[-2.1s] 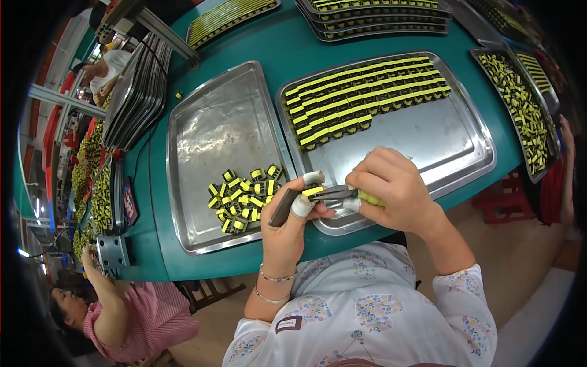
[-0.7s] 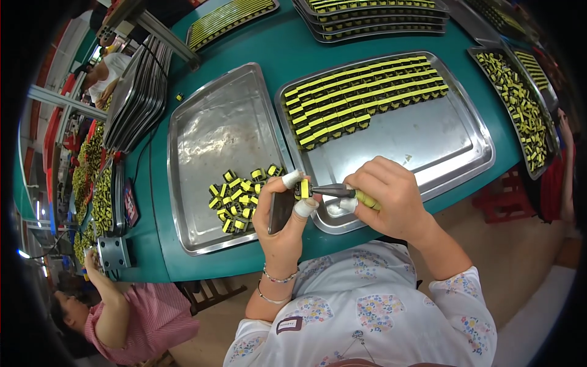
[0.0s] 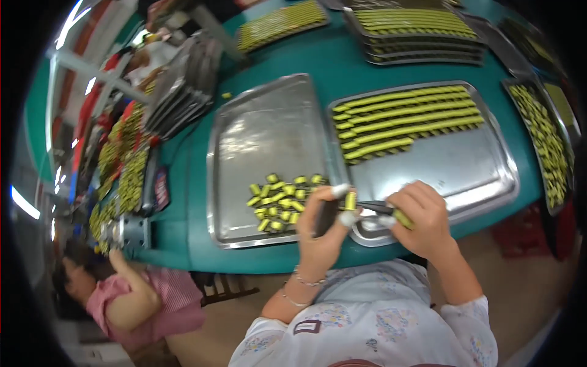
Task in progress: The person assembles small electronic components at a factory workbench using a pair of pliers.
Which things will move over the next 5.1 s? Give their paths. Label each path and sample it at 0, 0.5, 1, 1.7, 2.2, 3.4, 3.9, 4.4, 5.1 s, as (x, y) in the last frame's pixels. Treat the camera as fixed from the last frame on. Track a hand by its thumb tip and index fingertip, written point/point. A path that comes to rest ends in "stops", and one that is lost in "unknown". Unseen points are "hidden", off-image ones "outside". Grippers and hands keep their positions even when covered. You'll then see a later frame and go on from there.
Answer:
pliers with yellow-taped handles: (389, 211) (404, 198) (410, 203) (389, 213) (387, 213) (390, 211) (392, 211) (383, 200) (383, 203)
flat square metal plate: (326, 217) (329, 208) (339, 210) (324, 218) (319, 216) (320, 216) (318, 216) (331, 221) (324, 217)
small yellow and black transformer: (349, 201) (351, 193) (360, 196) (347, 205) (344, 203) (343, 201) (341, 201) (362, 209) (363, 212)
left hand: (357, 213)/(344, 191) (348, 201)/(347, 177) (355, 205)/(356, 183) (343, 207)/(350, 195) (337, 204)/(346, 191) (353, 211)/(338, 192) (349, 211)/(337, 189) (346, 206)/(353, 190) (346, 209)/(345, 195)
right hand: (397, 217)/(395, 202) (402, 208)/(403, 194) (405, 213)/(409, 198) (396, 221)/(388, 202) (392, 221)/(386, 204) (390, 220)/(388, 202) (388, 219)/(390, 202) (369, 215)/(356, 201) (370, 219)/(359, 199)

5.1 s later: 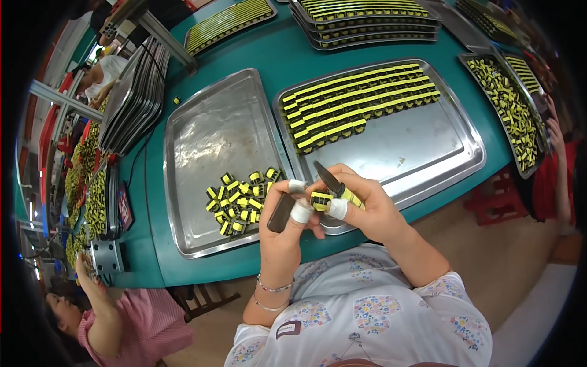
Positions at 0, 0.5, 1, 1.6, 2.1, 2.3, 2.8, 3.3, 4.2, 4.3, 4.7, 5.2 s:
pliers with yellow-taped handles: (340, 189) (343, 199) (341, 200) (344, 196) (341, 199) (348, 192) (335, 186) (340, 192) (315, 222) (316, 221) (315, 222) (320, 210)
flat square metal plate: (281, 213) (265, 212) (273, 216) (271, 216) (275, 218) (273, 216) (281, 218) (264, 212) (278, 217) (279, 217) (279, 219) (287, 211)
small yellow and black transformer: (320, 201) (292, 190) (295, 194) (294, 195) (298, 196) (299, 196) (315, 202) (318, 203) hidden hidden hidden hidden
left hand: (301, 201)/(300, 187) (284, 198)/(286, 177) (298, 202)/(288, 179) (297, 203)/(285, 179) (305, 206)/(288, 184) (301, 206)/(289, 183) (300, 200)/(304, 179) (219, 211)/(252, 170) (237, 227)/(268, 160) (240, 229)/(269, 160) (247, 231)/(272, 163) (252, 217)/(280, 151)
right hand: (329, 208)/(314, 189) (347, 210)/(338, 187) (350, 208)/(338, 190) (351, 206)/(341, 187) (347, 207)/(339, 189) (341, 205)/(338, 187) (324, 205)/(313, 192) (321, 214)/(318, 195) (318, 226)/(298, 208) (318, 226)/(298, 208) (314, 228)/(299, 211) (316, 217)/(306, 203)

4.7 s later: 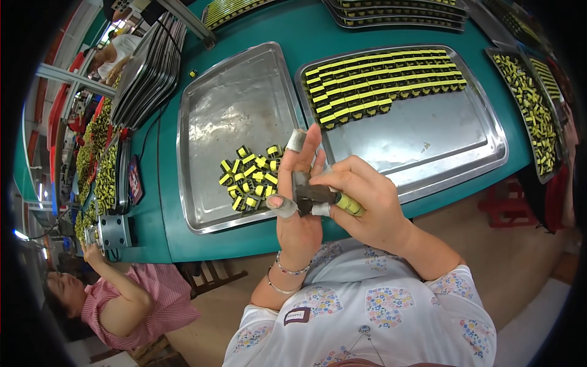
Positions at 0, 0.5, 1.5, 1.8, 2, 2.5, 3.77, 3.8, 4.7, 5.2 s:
pliers with yellow-taped handles: (337, 198) (342, 186) (343, 188) (339, 190) (328, 195) (326, 196) (331, 200) (331, 201) (332, 195) (368, 198)
flat square metal plate: (300, 192) (309, 183) hidden hidden hidden hidden (277, 185) (278, 187) (284, 186) (307, 199)
left hand: (265, 201)/(295, 132) (271, 186)/(304, 121) (297, 192)/(280, 137) (284, 195)/(279, 135) (286, 201)/(282, 136) (284, 204)/(278, 139) (264, 196)/(299, 146) (264, 195)/(300, 146) (268, 193)/(298, 132) (295, 221)/(306, 134)
right hand: (334, 205)/(321, 185) (337, 194)/(329, 177) (321, 195)/(319, 175) (324, 200)/(319, 180) (316, 200)/(307, 181) (309, 206)/(308, 183) (318, 213)/(307, 189) (317, 212)/(306, 188) (326, 200)/(312, 180) (350, 203)/(345, 189)

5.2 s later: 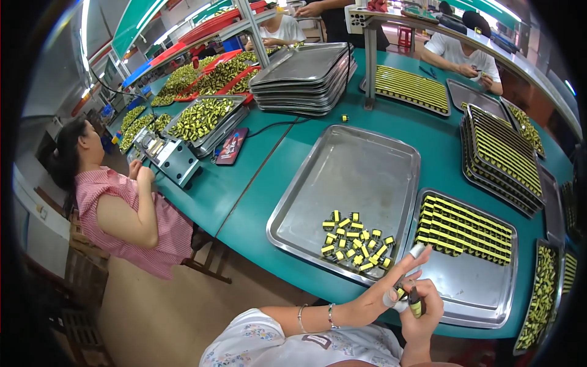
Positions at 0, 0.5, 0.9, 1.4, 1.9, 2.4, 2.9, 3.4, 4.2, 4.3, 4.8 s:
pliers with yellow-taped handles: (415, 304) (414, 301) (408, 307) (404, 310) (400, 309) (417, 294) (421, 280) (420, 288) (416, 306) (417, 310) (473, 269)
flat square metal plate: (398, 285) (392, 283) hidden hidden hidden (403, 277) (403, 283) (399, 275) (391, 269) (390, 268) (385, 265)
small yellow and black transformer: (401, 294) (396, 286) (395, 296) (391, 299) (389, 297) (407, 285) (407, 283) (407, 281) (404, 297) (416, 291) (466, 261)
left hand: (391, 295)/(418, 247) (391, 264)/(415, 248) (404, 274)/(419, 260) (404, 279)/(420, 268) (390, 270)/(416, 268) (405, 298)/(412, 254) (410, 298)/(412, 256) (408, 288)/(414, 257) (419, 279)/(427, 272) (417, 283)/(428, 274) (389, 268)/(400, 256)
right hand: (401, 301)/(407, 291) (404, 300)/(409, 282) (404, 301)/(403, 287) (404, 305)/(402, 292) (389, 308)/(397, 289) (400, 295)/(410, 279) (401, 289)/(406, 269) (402, 291)/(409, 273) (409, 302)/(415, 288) (408, 303)/(414, 291) (467, 276)/(474, 260)

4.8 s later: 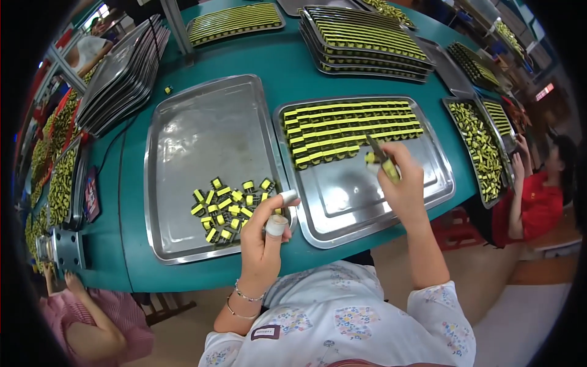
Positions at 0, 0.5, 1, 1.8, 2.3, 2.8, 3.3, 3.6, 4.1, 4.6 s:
pliers with yellow-taped handles: (385, 161) (372, 150) (380, 148) (340, 209) (344, 205) (344, 206) (349, 202) (351, 198) (355, 199) (327, 237)
flat square metal plate: (276, 217) (279, 234) (233, 260) (184, 227) (197, 220) (260, 201) (269, 193) (268, 193) (271, 198) (266, 200)
small yellow and black transformer: (371, 158) (367, 154) (365, 153) stops
small yellow and black transformer: (197, 209) (197, 209) (197, 209) (188, 214) (207, 194) (269, 178) (287, 173) (285, 176) stops
left hand: (281, 218)/(287, 196) (292, 225)/(293, 205) (241, 244)/(245, 225) (189, 224)/(182, 198) (205, 208)/(204, 181) (258, 183)/(267, 161) (279, 181)/(280, 157) (287, 183)/(285, 159) (280, 180)/(285, 160) (275, 183)/(281, 161)
right hand: (383, 172)/(380, 152) (374, 157)/(371, 142) (385, 156)/(380, 141) (330, 214)/(333, 208) (332, 213)/(337, 207) (333, 213)/(336, 209) (337, 208)/(339, 204) (344, 207)/(340, 202) (350, 206)/(342, 201) (355, 260)/(322, 251)

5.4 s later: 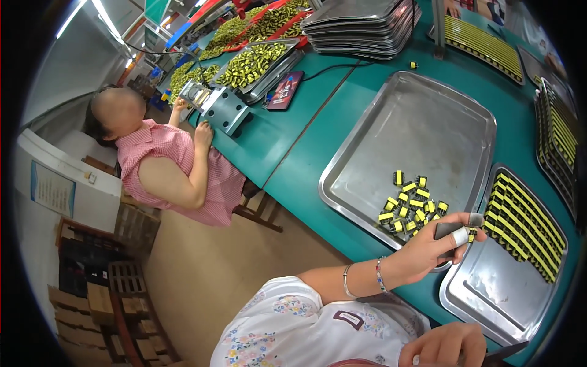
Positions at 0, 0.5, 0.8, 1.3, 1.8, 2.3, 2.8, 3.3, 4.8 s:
pliers with yellow-taped handles: (495, 356) (488, 319) (479, 295) (527, 304) hidden hidden hidden (493, 360) (494, 303)
right hand: outside outside (495, 286)/(475, 291) (512, 344)/(481, 359) unknown

